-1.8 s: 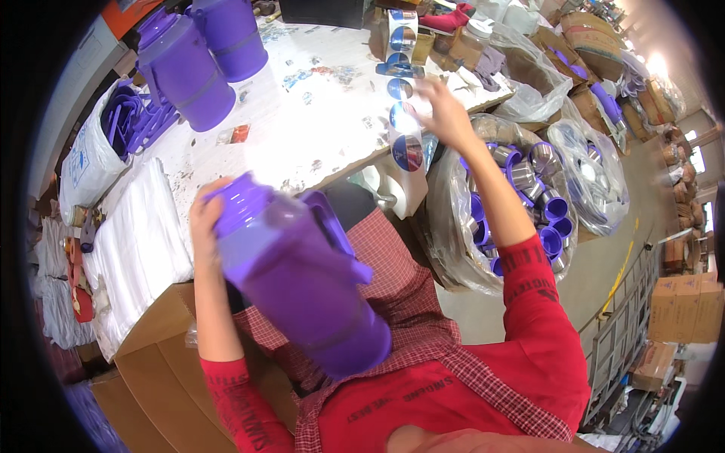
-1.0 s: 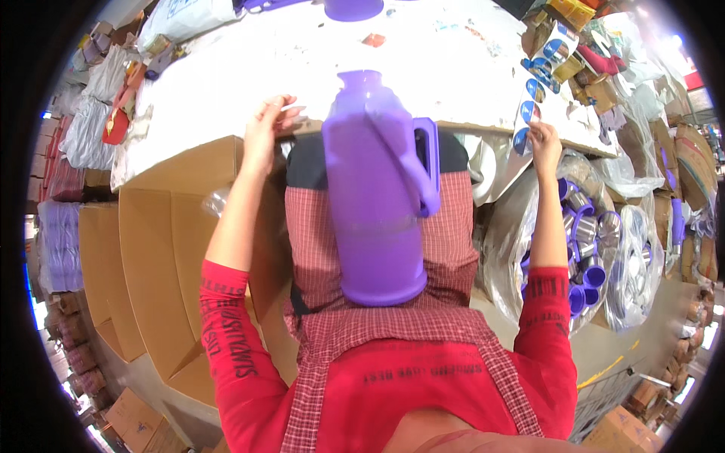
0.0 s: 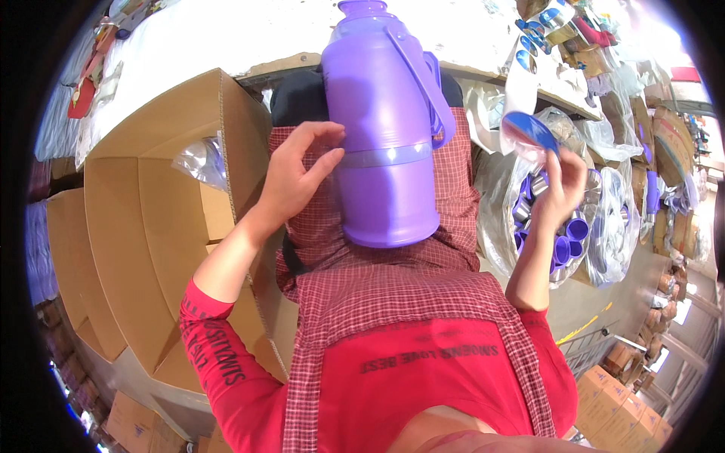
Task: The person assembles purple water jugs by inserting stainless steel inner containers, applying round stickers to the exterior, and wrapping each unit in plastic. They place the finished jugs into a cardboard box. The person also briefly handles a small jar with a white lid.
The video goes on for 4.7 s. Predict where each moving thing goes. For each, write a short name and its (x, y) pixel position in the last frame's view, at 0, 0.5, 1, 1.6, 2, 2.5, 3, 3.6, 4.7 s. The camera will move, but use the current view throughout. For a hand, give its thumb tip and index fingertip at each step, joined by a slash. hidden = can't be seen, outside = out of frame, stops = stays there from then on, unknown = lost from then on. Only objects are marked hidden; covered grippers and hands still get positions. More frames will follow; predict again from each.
purple thermos jug: (381, 127) (381, 127) (381, 127) (381, 127) (384, 130) (377, 134) (383, 136) (424, 118) (401, 96)
oval blue and red sticker: (529, 136) (384, 208) (393, 202) (391, 198) (385, 201) (356, 198) (363, 205) hidden hidden
steel cup lid with purple rim: hidden hidden hidden hidden hidden hidden hidden outside (403, 22)
left hand: (340, 152)/(339, 129) (364, 222)/(354, 171) (367, 210)/(353, 165) (345, 193)/(331, 158) (367, 245)/(381, 189) (323, 14)/outside (392, 22)/(373, 24) outside (229, 15)/(221, 22)
right hand: (544, 154)/(557, 146) (418, 206)/(438, 176) (422, 193)/(441, 166) (432, 177)/(458, 151) (390, 225)/(436, 162) (532, 194)/(533, 195) (502, 181)/(509, 179) (486, 12)/outside (416, 3)/outside

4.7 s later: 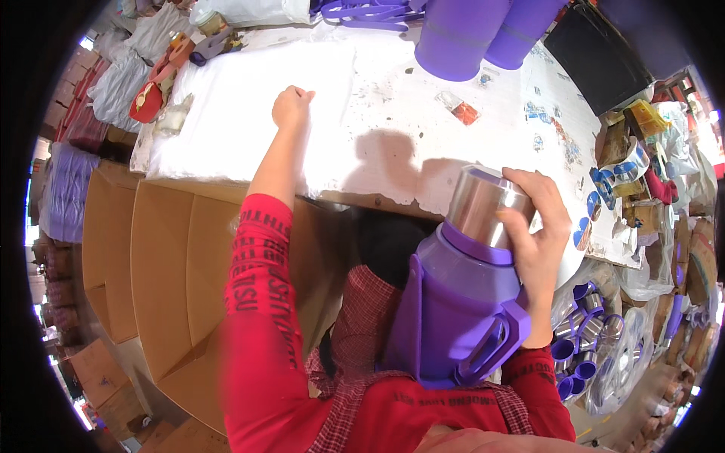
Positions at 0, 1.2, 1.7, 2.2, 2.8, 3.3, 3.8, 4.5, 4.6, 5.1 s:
purple thermos jug: (459, 306) (446, 315) (271, 265) (259, 345) (309, 302) (285, 314) hidden hidden hidden hidden
purple thermos jug: (459, 36) (459, 36) (459, 36) (459, 36) (459, 36) (486, 43) (434, 324) (415, 280) (418, 281) (428, 304)
oval blue and red sticker: (582, 233) (582, 233) (582, 233) (582, 233) (582, 233) (582, 233) (579, 229) (576, 224) (577, 227) (439, 395)
steel cup lid with purple rim: (487, 213) (486, 263) outside (264, 385) (302, 347) (283, 356) hidden hidden hidden hidden
clear plastic bag: (283, 119) (449, 304) (276, 298) (259, 348) (308, 308) (284, 323) hidden hidden hidden hidden
left hand: (311, 91)/(302, 96) (467, 289)/(495, 277) (185, 236)/(184, 207) (249, 327)/(245, 328) (304, 304)/(301, 300) (252, 238)/(255, 229) (491, 243)/(498, 176) (436, 166)/(408, 158) (433, 165)/(408, 152) (403, 385)/(412, 348)
right hand: (507, 209)/(514, 178) (455, 402)/(451, 397) (615, 244)/(609, 233) (479, 200)/(474, 199) (500, 75)/(505, 51) (555, 7)/outside (595, 218)/(600, 194) (579, 209)/(584, 207) (580, 214)/(586, 214) (470, 386)/(483, 364)

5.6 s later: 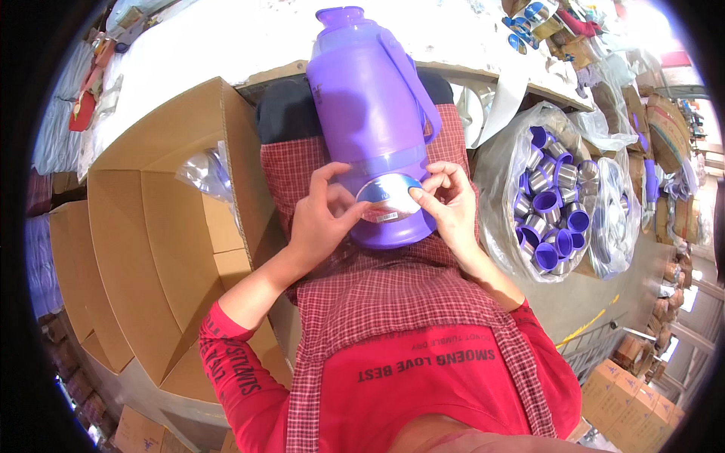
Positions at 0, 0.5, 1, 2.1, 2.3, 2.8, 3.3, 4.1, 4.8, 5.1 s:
purple thermos jug: (372, 125) (372, 125) (370, 124) (365, 145) (372, 139) (377, 122) (377, 103) (381, 73) (370, 134) (370, 134)
oval blue and red sticker: (389, 198) (388, 197) (372, 194) (392, 213) hidden hidden hidden hidden hidden hidden
steel cup lid with purple rim: hidden hidden hidden (558, 244) (557, 182) (372, 9) (371, 23) (377, 15) (367, 12) (367, 12)
clear plastic bag: hidden hidden hidden hidden hidden hidden hidden (189, 57) (365, 7) outside
left hand: (363, 207)/(343, 169) (363, 204)/(341, 168) (313, 117)/(293, 96) (354, 25)/(330, 32) (332, 3)/(359, 7) outside (345, 14)/(351, 6) (210, 25)/(214, 36) (283, 50)/(292, 54) (305, 148)/(311, 129)
right hand: (414, 192)/(428, 168) (413, 191)/(427, 169) (395, 235)/(388, 190) (544, 239)/(546, 237) (568, 190)/(570, 175) (418, 5)/outside (406, 10)/outside outside (431, 67)/(426, 76) (456, 144)/(452, 141)

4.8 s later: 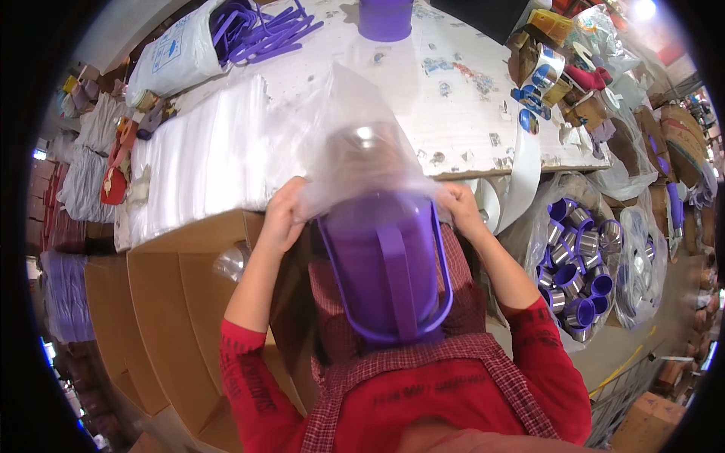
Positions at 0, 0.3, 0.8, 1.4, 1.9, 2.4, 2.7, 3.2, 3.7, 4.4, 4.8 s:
purple thermos jug: (383, 260) (383, 260) (387, 274) (201, 312) (221, 288) (208, 270) stops
purple thermos jug: (385, 18) (385, 18) (385, 18) (385, 18) (385, 18) outside outside (386, 209) (386, 270) stops
strip of oval stickers: (528, 122) (528, 122) (528, 122) (528, 122) (528, 122) (528, 122) (528, 122) (528, 122) (519, 122) (514, 172) (508, 200)
oval blue and red sticker: (528, 121) (528, 121) (528, 121) (528, 121) (528, 121) (528, 121) (528, 121) (528, 121) (520, 121) (484, 271) (481, 288)
steel cup lid with purple rim: (365, 156) (365, 156) (370, 167) (204, 401) (215, 301) (207, 285) (202, 275) hidden hidden hidden hidden
clear plastic bag: (360, 153) (388, 222) (382, 293) (190, 337) (209, 292) (205, 271) stops
left hand: (294, 185)/(303, 189) (326, 287)/(330, 271) (390, 174)/(373, 131) (235, 350)/(230, 346) (253, 298)/(253, 307) (249, 290)/(244, 292) (252, 310)/(250, 309) (265, 128)/(300, 88) (429, 149)/(434, 107) (474, 313)/(472, 308) (475, 334)/(469, 329)
right hand: (439, 186)/(435, 195) (459, 285)/(456, 279) (449, 354)/(434, 347) (356, 234)/(332, 209) (389, 175)/(380, 162) outside outside (411, 85)/(396, 70) (521, 111)/(526, 95) (521, 95)/(520, 85) (523, 136)/(529, 119)

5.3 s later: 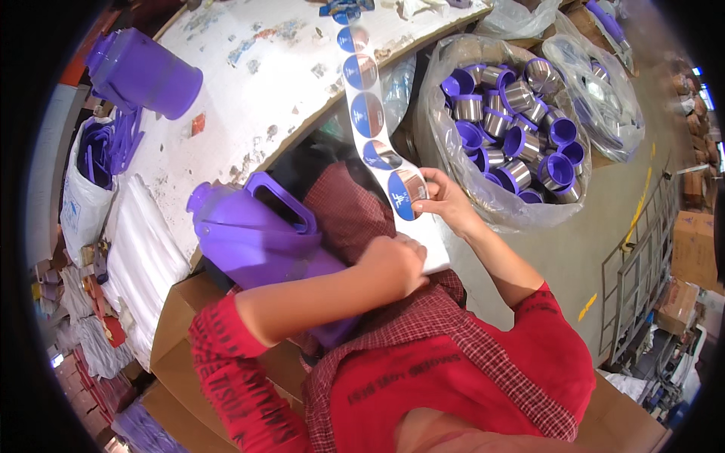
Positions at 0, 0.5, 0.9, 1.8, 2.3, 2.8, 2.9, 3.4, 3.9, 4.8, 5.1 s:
strip of oval stickers: (367, 119) (319, 89) (330, 94) (317, 58) (343, 77) (354, 75) (357, 75) (359, 70) (363, 87) stops
oval blue and red sticker: (408, 194) (338, 144) (350, 142) (363, 136) (368, 134) (372, 126) (374, 127) (434, 227) (411, 347) (331, 302) (329, 302)
left hand: (421, 270)/(409, 251) (318, 125)/(325, 122) (332, 130)/(341, 127) (329, 88)/(336, 92) (342, 94)/(347, 105) (362, 109)/(367, 118) (364, 108)/(365, 119) (381, 99)/(378, 104) (272, 319)/(268, 290) (323, 316)/(291, 296) (321, 316)/(289, 296)
right hand: (414, 203)/(412, 174) (398, 243)/(390, 194) (383, 142)/(375, 137) (351, 81)/(344, 80) (380, 119)/(376, 103) (386, 132)/(388, 125) (388, 132)/(392, 128) (435, 219)/(434, 217) (395, 319)/(370, 281) (342, 290)/(331, 249) (340, 290)/(330, 246)

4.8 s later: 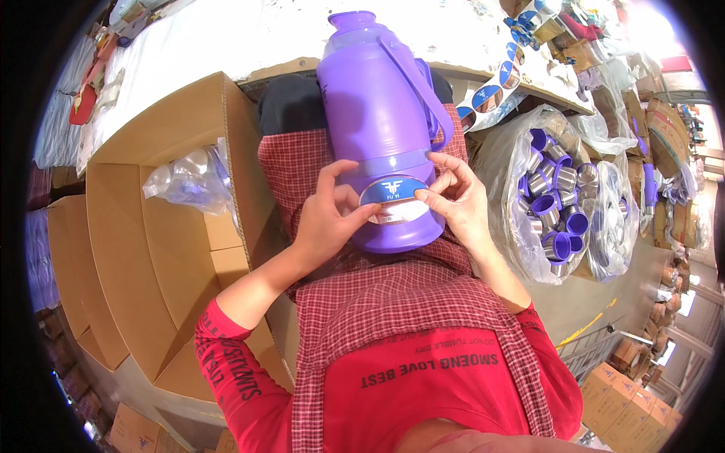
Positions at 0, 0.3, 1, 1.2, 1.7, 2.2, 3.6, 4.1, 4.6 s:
purple thermos jug: (379, 134) (379, 134) (379, 134) (382, 132) (333, 143) (368, 137) (390, 98) (383, 115) (383, 115)
steel cup lid with purple rim: hidden hidden hidden hidden (553, 246) (546, 99) (384, 18) stops
clear plastic bag: hidden hidden hidden hidden hidden hidden (204, 40) outside (373, 47)
left hand: (374, 208)/(351, 169) (370, 207)/(348, 168) (335, 156)/(323, 135) (360, 24)/(335, 3) (308, 16)/(322, 28) (347, 4)/(364, 11) (236, 9)/(232, 14) (307, 8)/(318, 16) (283, 68)/(301, 64)
right hand: (418, 194)/(431, 156) (415, 194)/(429, 154) (426, 175)/(465, 123) (387, 261)/(371, 201) (560, 247)/(566, 254) (554, 115)/(557, 111) (412, 2)/outside (391, 7)/(381, 5) (430, 95)/(433, 101)

